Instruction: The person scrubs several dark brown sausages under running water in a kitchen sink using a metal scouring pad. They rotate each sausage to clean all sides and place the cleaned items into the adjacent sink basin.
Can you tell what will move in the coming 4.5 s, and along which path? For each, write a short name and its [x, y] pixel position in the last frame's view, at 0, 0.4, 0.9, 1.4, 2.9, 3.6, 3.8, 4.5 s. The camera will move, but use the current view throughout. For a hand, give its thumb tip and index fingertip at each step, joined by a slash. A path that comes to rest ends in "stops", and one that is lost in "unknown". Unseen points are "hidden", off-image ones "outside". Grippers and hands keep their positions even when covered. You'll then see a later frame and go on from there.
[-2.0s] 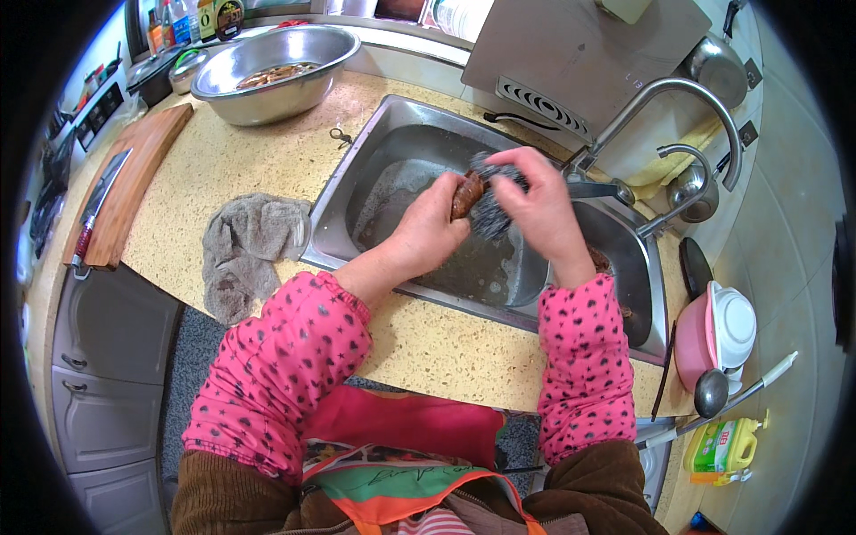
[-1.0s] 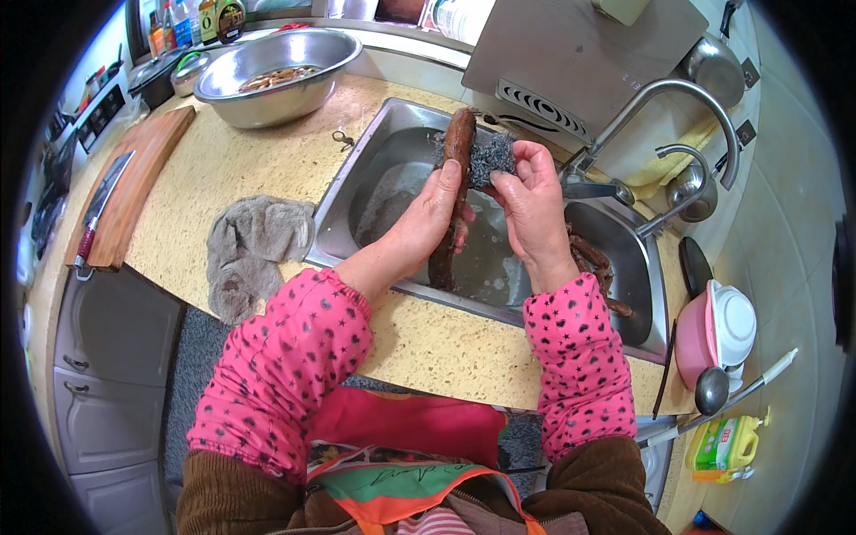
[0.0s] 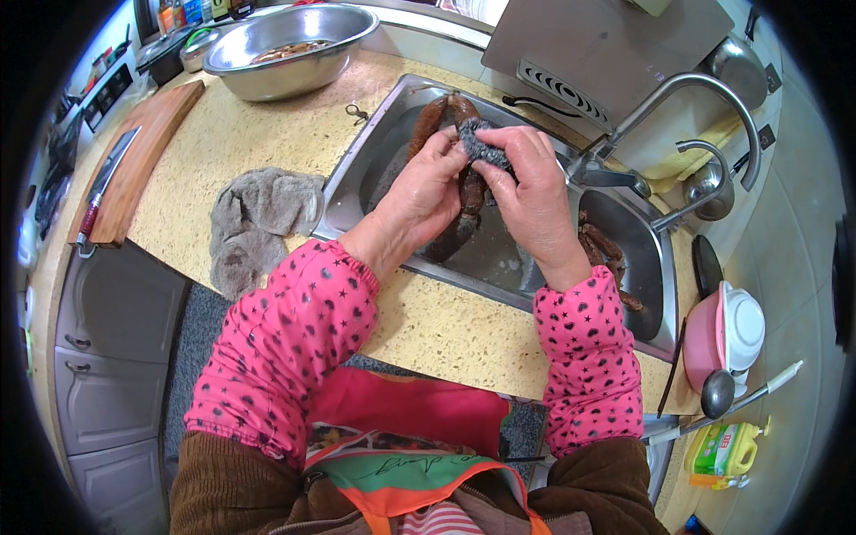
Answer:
string of dark brown sausages: [468, 181] [451, 155] [483, 163] [478, 144] [523, 199] [512, 188] [515, 174] [482, 194]
steel wool scouring pad: [483, 146] [464, 220] [514, 170] [519, 174] [546, 225] [557, 211] [563, 211] hidden
left hand: [466, 140]/[473, 128] [452, 135]/[451, 127] [495, 187]/[494, 147] [460, 194]/[467, 173] [484, 197]/[490, 194] [481, 171]/[485, 207] [469, 160]/[487, 190] [475, 172]/[483, 198]
right hand: [484, 167]/[487, 139] [480, 226]/[470, 216] [501, 170]/[514, 141] [502, 184]/[508, 151] [538, 175]/[527, 162] [575, 166]/[560, 172] [578, 162]/[573, 171] [504, 149]/[512, 157]

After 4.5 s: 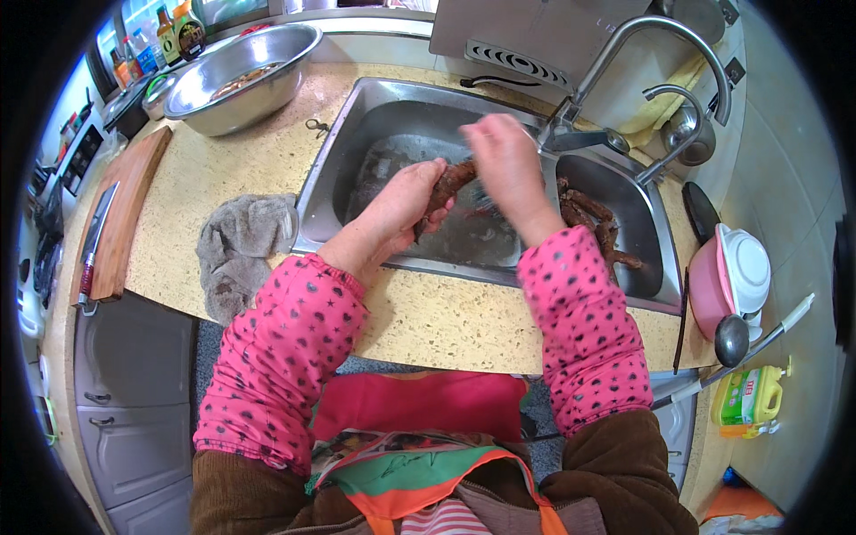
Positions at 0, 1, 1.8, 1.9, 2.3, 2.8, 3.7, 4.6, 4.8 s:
string of dark brown sausages: [453, 181] [457, 134] [447, 181] [438, 180] [427, 204] [428, 195] [432, 189] [432, 201] [406, 159]
steel wool scouring pad: hidden [477, 245] [485, 129] [470, 149] [459, 165] [503, 167] [524, 141] hidden hidden
left hand: [443, 160]/[455, 184] [423, 124]/[419, 116] [442, 147]/[460, 162] [435, 143]/[454, 156] [445, 147]/[457, 146] [463, 163]/[466, 135] [455, 148]/[469, 142] [413, 127]/[445, 137] [387, 120]/[421, 131]
right hand: [467, 131]/[477, 138] [470, 239]/[458, 233] [492, 129]/[487, 110] [480, 141]/[476, 120] [460, 153]/[463, 133] [493, 138]/[478, 117] [526, 148]/[528, 139] [434, 153]/[445, 142] [406, 238]/[413, 223]

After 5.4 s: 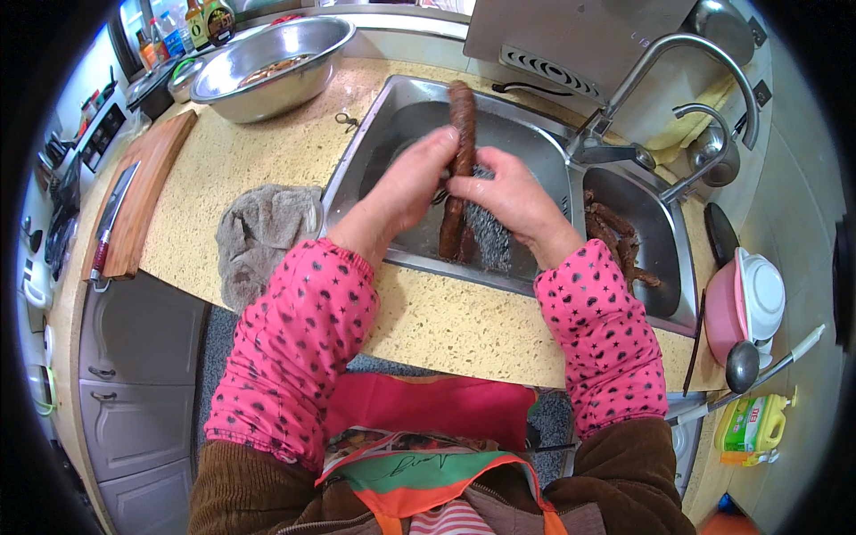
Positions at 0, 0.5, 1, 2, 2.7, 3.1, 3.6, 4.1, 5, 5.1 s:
string of dark brown sausages: [459, 174] [442, 182] [432, 163] [447, 197] [441, 200] [457, 163] [438, 170] [455, 190] [499, 178] [498, 178]
steel wool scouring pad: [488, 230] [515, 263] [488, 235] [487, 139] [479, 152] [480, 158] [482, 165] [495, 124] [528, 144] [526, 140]
left hand: [451, 129]/[471, 142] [474, 162]/[469, 154] [461, 138]/[454, 124] [459, 142]/[471, 166] [450, 141]/[466, 165] [480, 149]/[472, 148] [428, 127]/[450, 132] [458, 149]/[479, 155] [512, 192]/[506, 203] [513, 195]/[506, 208]
right hand: [449, 185]/[449, 168] [492, 245]/[481, 220] [484, 218]/[473, 197] [501, 143]/[495, 127] [491, 148]/[488, 131] [518, 231]/[503, 220] [490, 164]/[479, 145] [500, 135]/[493, 119] [507, 137]/[512, 109] [506, 139]/[509, 109]

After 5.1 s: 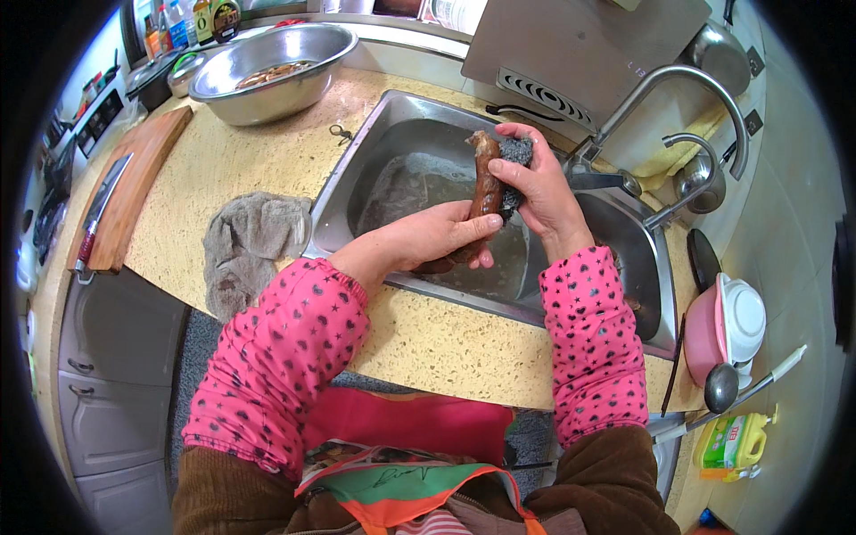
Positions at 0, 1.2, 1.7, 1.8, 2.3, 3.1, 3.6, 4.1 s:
string of dark brown sausages: [484, 201] [479, 184] [471, 170] [467, 166] [469, 173] [459, 168] [467, 192] [464, 176]
steel wool scouring pad: [514, 165] [510, 201] [522, 203] [518, 204] [527, 208] [484, 260] [501, 192] [504, 182]
left hand: [498, 218]/[490, 230] [492, 209]/[485, 198] [464, 196]/[448, 180] [458, 191]/[446, 172] [472, 194]/[456, 176] [458, 189]/[435, 182] [469, 210]/[454, 193] [465, 200]/[447, 190]
right hand: [494, 163]/[500, 133] [519, 147]/[505, 133] [512, 161]/[498, 142] [508, 161]/[493, 141] [514, 168]/[499, 152] [487, 264]/[476, 239] [506, 166]/[508, 150] [499, 167]/[503, 151]

